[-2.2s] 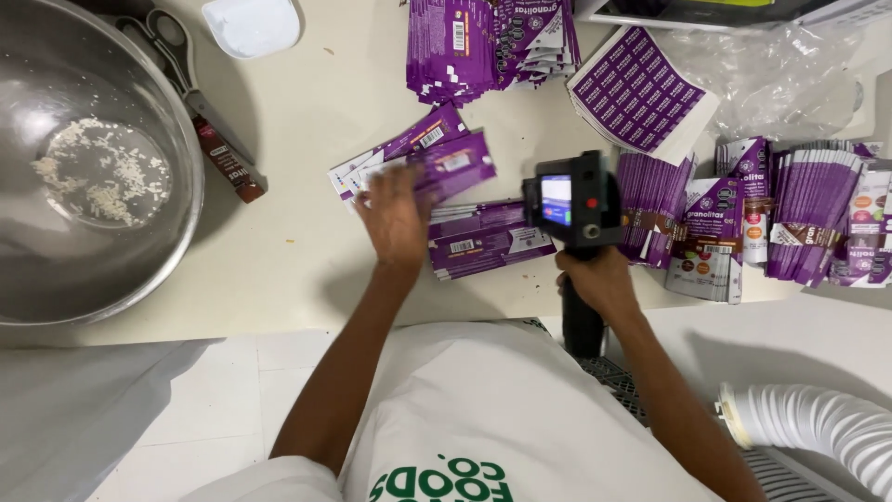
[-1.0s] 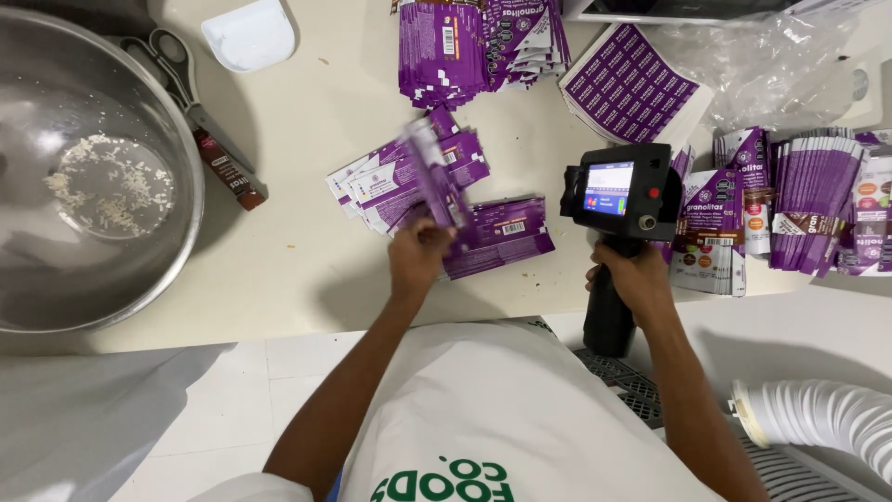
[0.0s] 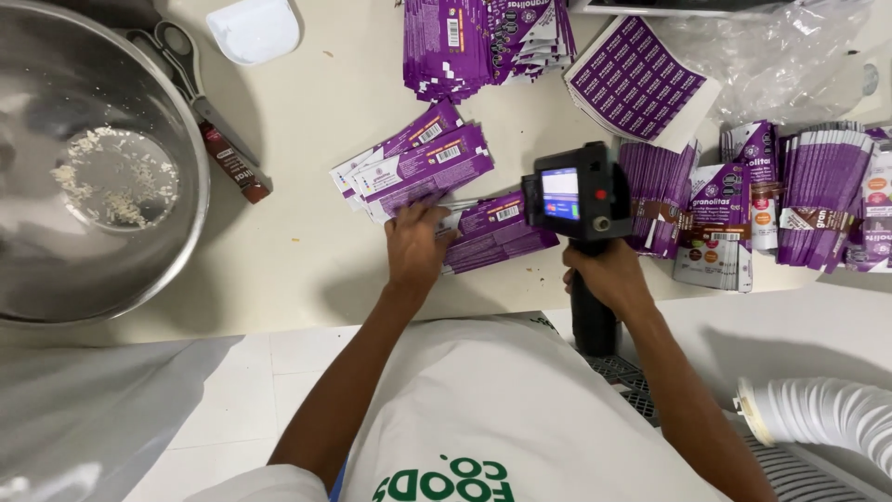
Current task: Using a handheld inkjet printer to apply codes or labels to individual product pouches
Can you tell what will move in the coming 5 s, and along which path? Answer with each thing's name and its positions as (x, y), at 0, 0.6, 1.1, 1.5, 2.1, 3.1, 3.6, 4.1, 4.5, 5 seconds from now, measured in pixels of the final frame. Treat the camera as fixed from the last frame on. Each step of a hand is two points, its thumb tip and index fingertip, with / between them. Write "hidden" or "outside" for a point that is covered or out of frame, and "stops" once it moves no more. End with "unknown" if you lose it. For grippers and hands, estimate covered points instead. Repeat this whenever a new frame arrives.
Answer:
black handheld inkjet printer: (585, 226) (565, 206) (524, 228) (570, 218) (593, 209) (526, 230) (562, 222) (584, 214) (562, 219) (581, 214)
purple pouch: (481, 219) (477, 215) (419, 167) hidden hidden hidden hidden hidden hidden hidden
purple pouch: hidden hidden hidden hidden (464, 197) (418, 160) hidden hidden hidden hidden
purple pouch: hidden hidden hidden hidden hidden (469, 223) (426, 155) (423, 155) hidden hidden
purple pouch: hidden hidden hidden hidden hidden hidden hidden (488, 222) (439, 174) (434, 175)
left hand: (455, 233)/(448, 216) (446, 218)/(440, 218) (469, 228)/(458, 216) (431, 198)/(412, 182) (434, 203)/(422, 204) (462, 234)/(454, 221) (442, 207)/(436, 193) (459, 234)/(452, 218) (434, 200)/(426, 182) (454, 212)/(447, 208)
right hand: (556, 258)/(564, 267) (543, 243)/(552, 248) (511, 263)/(521, 269) (542, 249)/(552, 262) (564, 241)/(574, 249) (509, 261)/(523, 271) (534, 255)/(544, 267) (555, 248)/(562, 256) (533, 252)/(544, 263) (549, 245)/(559, 255)

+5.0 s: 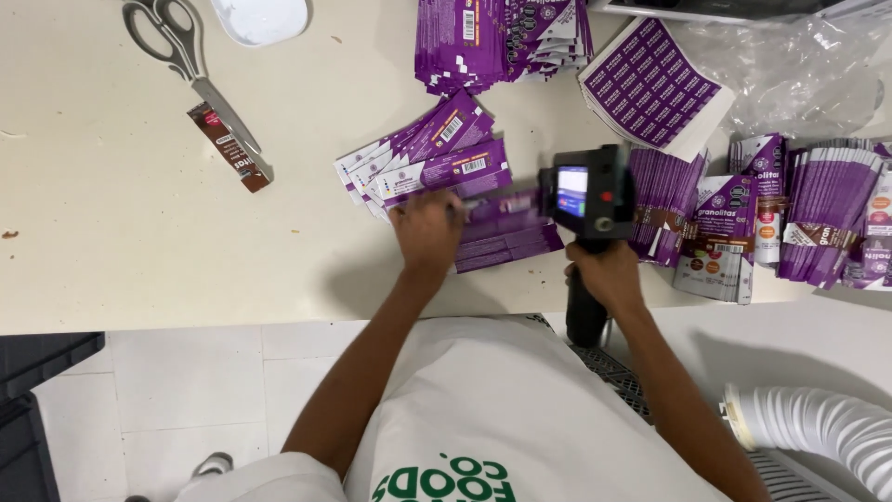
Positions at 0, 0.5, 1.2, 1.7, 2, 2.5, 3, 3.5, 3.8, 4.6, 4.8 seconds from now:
black handheld inkjet printer: (592, 223) (538, 232) (548, 241) (541, 241) (584, 233) (553, 239) (539, 245) (554, 237) (564, 233) (600, 232) (570, 235)
loose bunch of purple pouches: (420, 153) (420, 153) (420, 153) (420, 153) (420, 153) (420, 153) (420, 153) (420, 153) (420, 153) (382, 168) (346, 162)
purple pouch: (491, 206) (442, 170) hidden hidden hidden hidden hidden hidden hidden hidden hidden
purple pouch: hidden hidden hidden hidden (492, 217) (453, 173) hidden hidden hidden hidden hidden
left hand: (461, 212)/(454, 208) (470, 229)/(459, 215) (472, 242)/(464, 230) (473, 236)/(466, 220) (465, 220)/(460, 222) (469, 237)/(463, 229) (473, 240)/(463, 229) (467, 219)/(463, 209) (469, 227)/(465, 216) (379, 178)/(366, 164) (398, 153)/(332, 135)
right hand: (558, 253)/(567, 262) (523, 262)/(533, 270) (530, 274)/(540, 286) (523, 274)/(534, 285) (556, 263)/(563, 278) (533, 274)/(544, 283) (523, 279)/(534, 288) (530, 270)/(539, 284) (542, 267)/(552, 276) (568, 265)/(572, 276) (546, 269)/(557, 280)

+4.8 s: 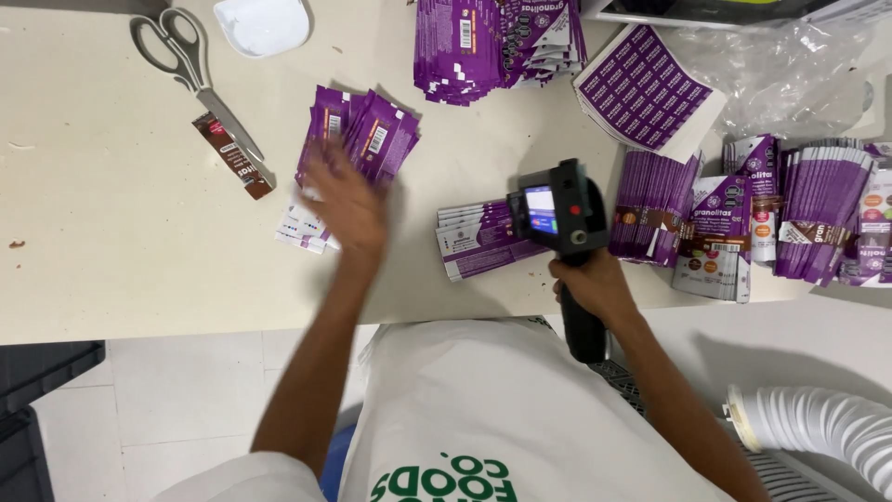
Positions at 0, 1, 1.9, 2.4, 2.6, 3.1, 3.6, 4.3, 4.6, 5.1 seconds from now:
black handheld inkjet printer: (567, 236) (541, 241) (594, 228) (576, 236) (583, 232) (591, 228) (559, 237) (557, 225) (595, 224) (584, 222)
purple pouch: hidden hidden (471, 196) (438, 175) hidden hidden hidden hidden hidden hidden
purple pouch: hidden hidden hidden (492, 231) (452, 165) (438, 165) hidden hidden hidden hidden
purple pouch: hidden hidden hidden hidden hidden (494, 213) (444, 180) hidden hidden hidden
left hand: (398, 159)/(332, 142) (471, 247)/(462, 237) (437, 204)/(426, 188) (474, 239)/(467, 234) (445, 203)/(434, 188) (468, 228)/(461, 220) (468, 235)/(464, 228) (470, 230)/(463, 217) (422, 201)/(412, 182) (465, 229)/(458, 222)
right hand: (545, 269)/(555, 280) (527, 273)/(535, 282) (572, 257)/(576, 276) (552, 269)/(562, 278) (558, 263)/(566, 278) (564, 257)/(567, 272) (541, 270)/(550, 281) (535, 258)/(545, 267) (565, 256)/(572, 265) (565, 254)/(569, 265)

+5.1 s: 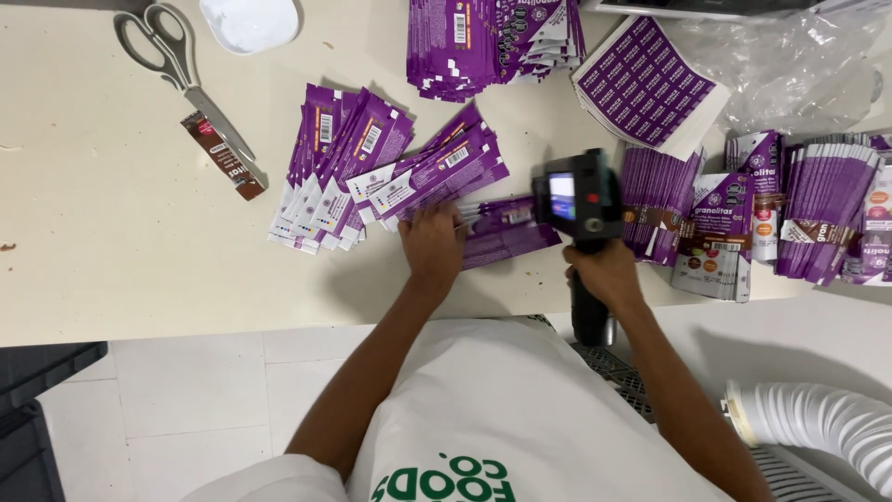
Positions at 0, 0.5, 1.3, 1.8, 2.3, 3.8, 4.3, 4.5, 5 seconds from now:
black handheld inkjet printer: (583, 224) (542, 242) (557, 239) (599, 232) (544, 241) (590, 228) (537, 231) (587, 226) (614, 226)
purple pouch: (491, 216) (439, 168) hidden hidden hidden hidden hidden hidden hidden
purple pouch: hidden hidden hidden (487, 204) (443, 170) hidden hidden hidden hidden
left hand: (462, 229)/(454, 223) (468, 241)/(460, 228) (471, 230)/(459, 212) (454, 214)/(448, 214) (468, 235)/(463, 224) (474, 224)/(469, 211) (471, 215)/(467, 204) (471, 215)/(466, 207) (450, 176)/(436, 149)
right hand: (562, 258)/(567, 269) (526, 274)/(536, 287) (535, 273)/(546, 285) (566, 263)/(572, 276) (530, 271)/(537, 282) (563, 258)/(566, 269) (522, 261)/(529, 270) (559, 256)/(564, 266) (581, 256)/(575, 250)

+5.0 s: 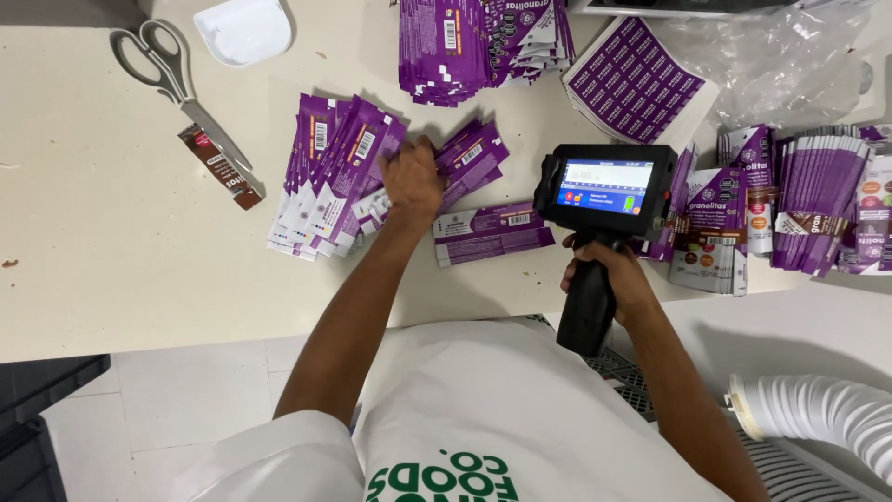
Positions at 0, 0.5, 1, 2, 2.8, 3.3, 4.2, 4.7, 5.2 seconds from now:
black handheld inkjet printer: (602, 223) (571, 228) (545, 227) (553, 228) (564, 169) (558, 150) stops
loose bunch of purple pouches: (333, 176) (333, 176) (333, 176) (333, 176) (350, 168) (418, 163) (441, 194) (462, 142) (486, 24)
small bunch of purple pouches: (435, 174) (372, 163) (372, 163) (372, 163) hidden hidden hidden hidden hidden
purple pouch: hidden hidden (479, 227) (434, 165) (441, 170) hidden hidden hidden hidden
left hand: (441, 179)/(427, 154) (430, 197)/(419, 178) (459, 227)/(457, 217) (435, 208)/(424, 191) (360, 161)/(281, 159) (436, 143)/(370, 154) (440, 216)/(442, 171) (435, 118)/(369, 26) outside
right hand: (571, 254)/(565, 248) (546, 260)/(550, 266) (527, 259)/(536, 271) (533, 260)/(540, 271) (526, 189)/(536, 195) (456, 161)/(478, 130) (428, 207)/(428, 173) (452, 162)/(454, 134) (478, 9)/(493, 6)

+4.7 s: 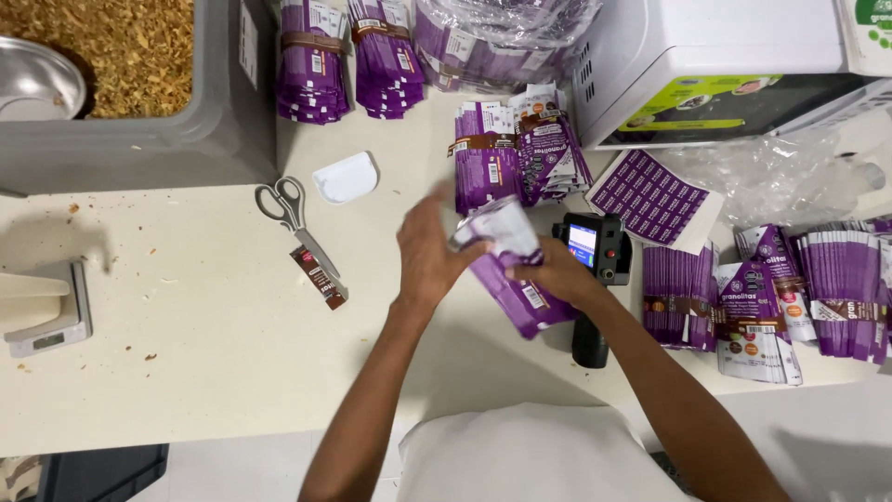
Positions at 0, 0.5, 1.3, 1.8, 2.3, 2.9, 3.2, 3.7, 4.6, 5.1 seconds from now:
loose bunch of purple pouches: (513, 265) (524, 187) (501, 167) (483, 148) (492, 114) (430, 158) stops
banded bundle of purple pouches: (679, 297) (679, 297) (679, 297) (679, 297) (679, 297) (635, 247) (630, 230) (587, 273) (498, 299) (432, 274)
brown wrapper band: (679, 305) (679, 305) (679, 305) (679, 305) (679, 305) (656, 313) (640, 318) (601, 331) (451, 339) (451, 339)
left hand: (493, 249)/(446, 193) (473, 142)/(483, 126) (497, 112)/(489, 129) (479, 126)/(469, 123) (487, 123)/(460, 103) (471, 263)/(433, 251) (512, 296)/(465, 272) (640, 324)/(566, 261) (514, 302)/(506, 294) (442, 281)/(414, 269)
right hand: (505, 279)/(504, 257) (518, 173)/(527, 168) (491, 170)/(499, 160) (479, 146)/(500, 146) (492, 189)/(504, 180) (607, 252)/(670, 221) (625, 256)/(655, 228) (629, 286)/(604, 290) (566, 332)/(541, 302) (624, 304)/(658, 281)

